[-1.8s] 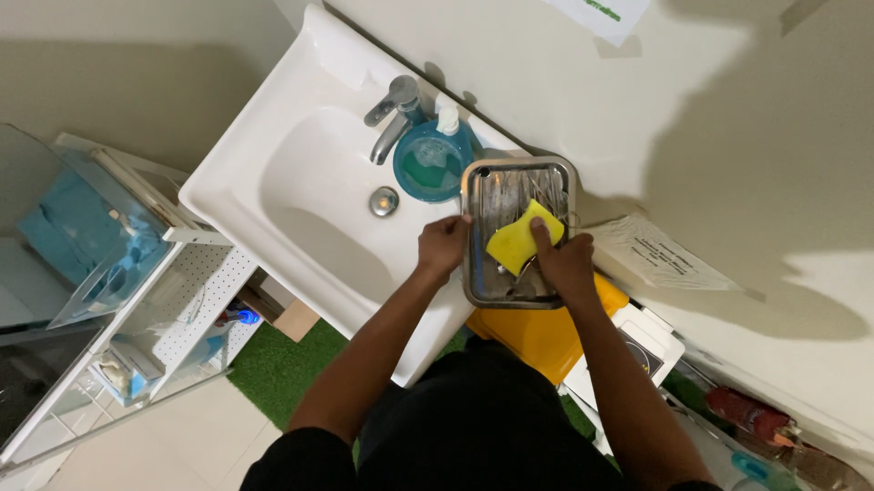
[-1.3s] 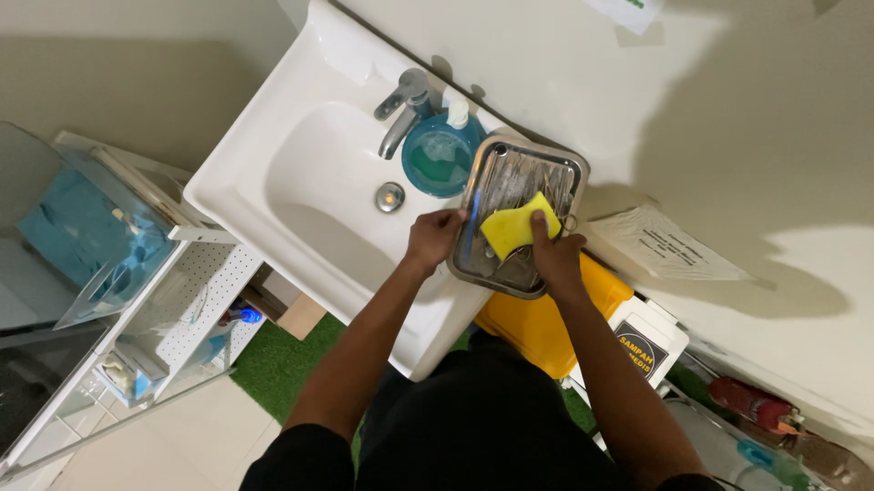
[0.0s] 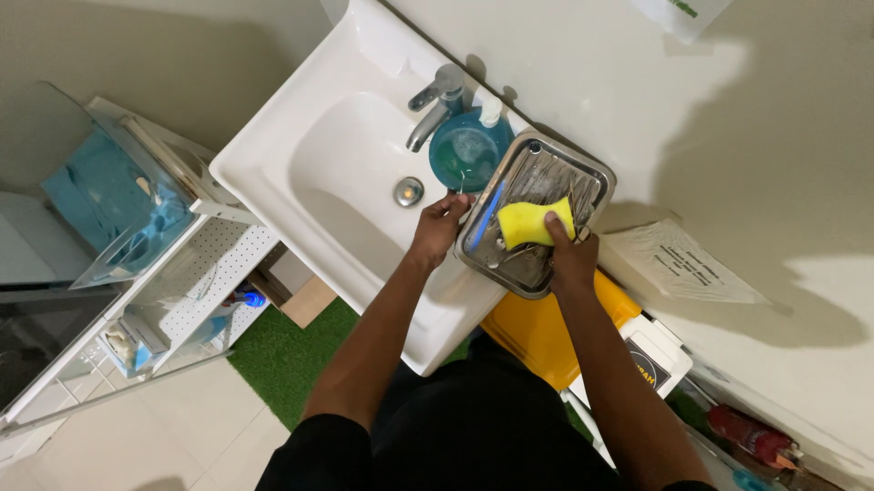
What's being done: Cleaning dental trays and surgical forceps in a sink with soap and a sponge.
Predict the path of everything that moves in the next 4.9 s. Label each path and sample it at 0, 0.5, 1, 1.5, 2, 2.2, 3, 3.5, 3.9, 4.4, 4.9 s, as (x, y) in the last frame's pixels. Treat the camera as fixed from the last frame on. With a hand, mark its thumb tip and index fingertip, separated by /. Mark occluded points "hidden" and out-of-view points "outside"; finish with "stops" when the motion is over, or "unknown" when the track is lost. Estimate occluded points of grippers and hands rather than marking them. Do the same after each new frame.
yellow sponge: (535, 222) (536, 227) (541, 231) (539, 226) (559, 222) stops
blue soap bowl with white pump: (470, 151) (470, 151) (470, 151) (470, 151) (470, 151) (470, 151) (470, 151) (470, 151) (470, 161) (470, 157) (453, 171)
thin metal dental probe: (459, 202) (450, 212) (451, 229) hidden hidden hidden hidden hidden hidden hidden hidden
left hand: (462, 196)/(473, 201) (455, 203)/(465, 204) (449, 198)/(460, 202) (450, 183)/(454, 188) (461, 174)/(446, 164) (461, 177)/(431, 170) (470, 220)/(474, 197) (450, 185)/(431, 183) (458, 174)/(458, 166) (456, 174)/(451, 166) (438, 189)/(439, 178)
right hand: (551, 217)/(556, 211) (557, 229)/(575, 235) (561, 231)/(574, 233) (476, 238)/(506, 202) (473, 213)/(485, 180) (474, 213)/(488, 180) (496, 202)/(498, 158) (507, 209)/(500, 175) (509, 215)/(488, 191) (468, 245)/(467, 235) (449, 249)/(463, 232)

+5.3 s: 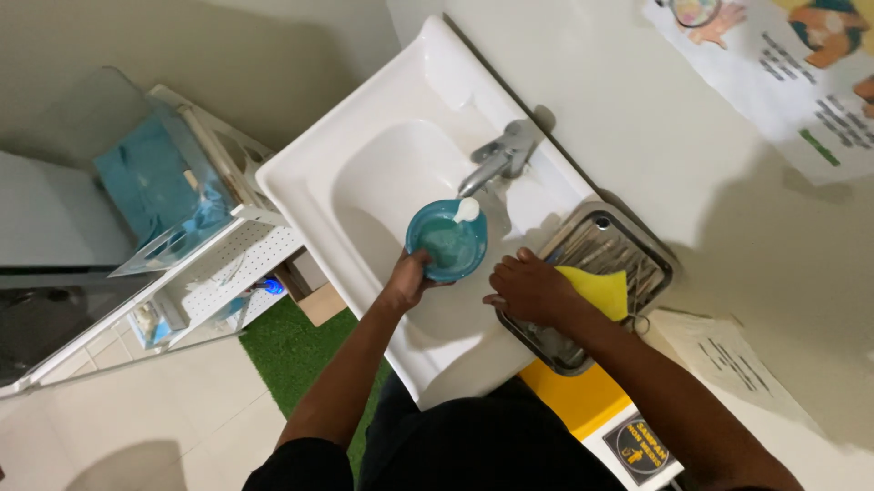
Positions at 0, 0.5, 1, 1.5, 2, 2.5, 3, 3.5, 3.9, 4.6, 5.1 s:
steel tray of dental instruments: (586, 288) (579, 286) (581, 277) (582, 277) (580, 278) (574, 281) (541, 281) (536, 246) (545, 242) stops
yellow sponge: (597, 291) (597, 291) (597, 291) (597, 291) (597, 291) (557, 284) (533, 274) (528, 240) (532, 237) (533, 231) (537, 228)
blue soap bowl with white pump: (447, 240) (404, 160) (417, 102) stops
left hand: (428, 255)/(428, 236) (394, 183)/(398, 171) (414, 129)/(417, 121) (414, 128)/(422, 126) (454, 227)/(463, 222) (527, 244)/(534, 260) (510, 270)/(500, 280) (504, 255)/(496, 268) (501, 255)/(503, 269) (508, 264)/(506, 257) (501, 271)/(503, 255)
right hand: (489, 304)/(506, 290) (487, 301)/(505, 289) (486, 294)/(505, 283) (485, 293)/(505, 283) (484, 291)/(501, 282) (543, 297)/(566, 259) (533, 285)/(607, 264) (527, 253)/(564, 223) (537, 249)/(573, 214) (522, 271)/(531, 230) (534, 268)/(543, 229)

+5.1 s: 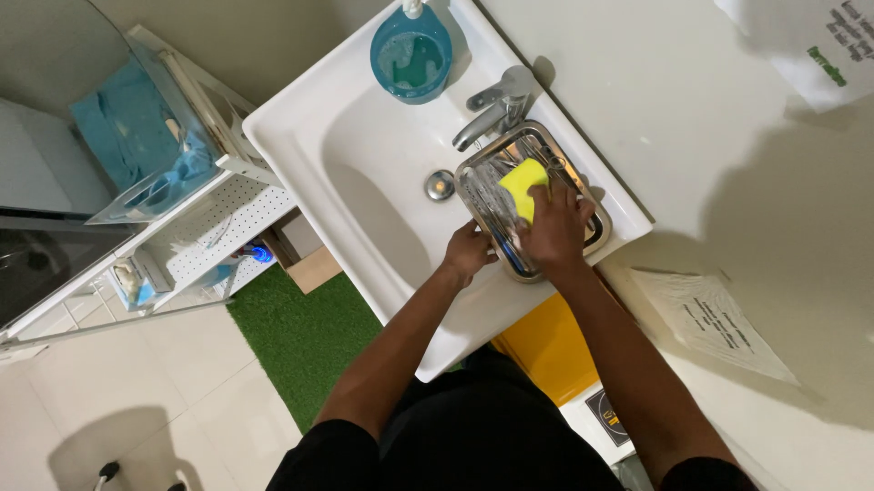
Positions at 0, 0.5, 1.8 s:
steel tray of dental instruments: (533, 199) (527, 199) (509, 223)
yellow sponge: (526, 188) (591, 187) (519, 235)
left hand: (489, 235)/(491, 220) (492, 232)/(480, 214) (441, 230)/(454, 213)
right hand: (522, 230)/(532, 189) (582, 199)/(615, 172) (449, 277)/(451, 232)

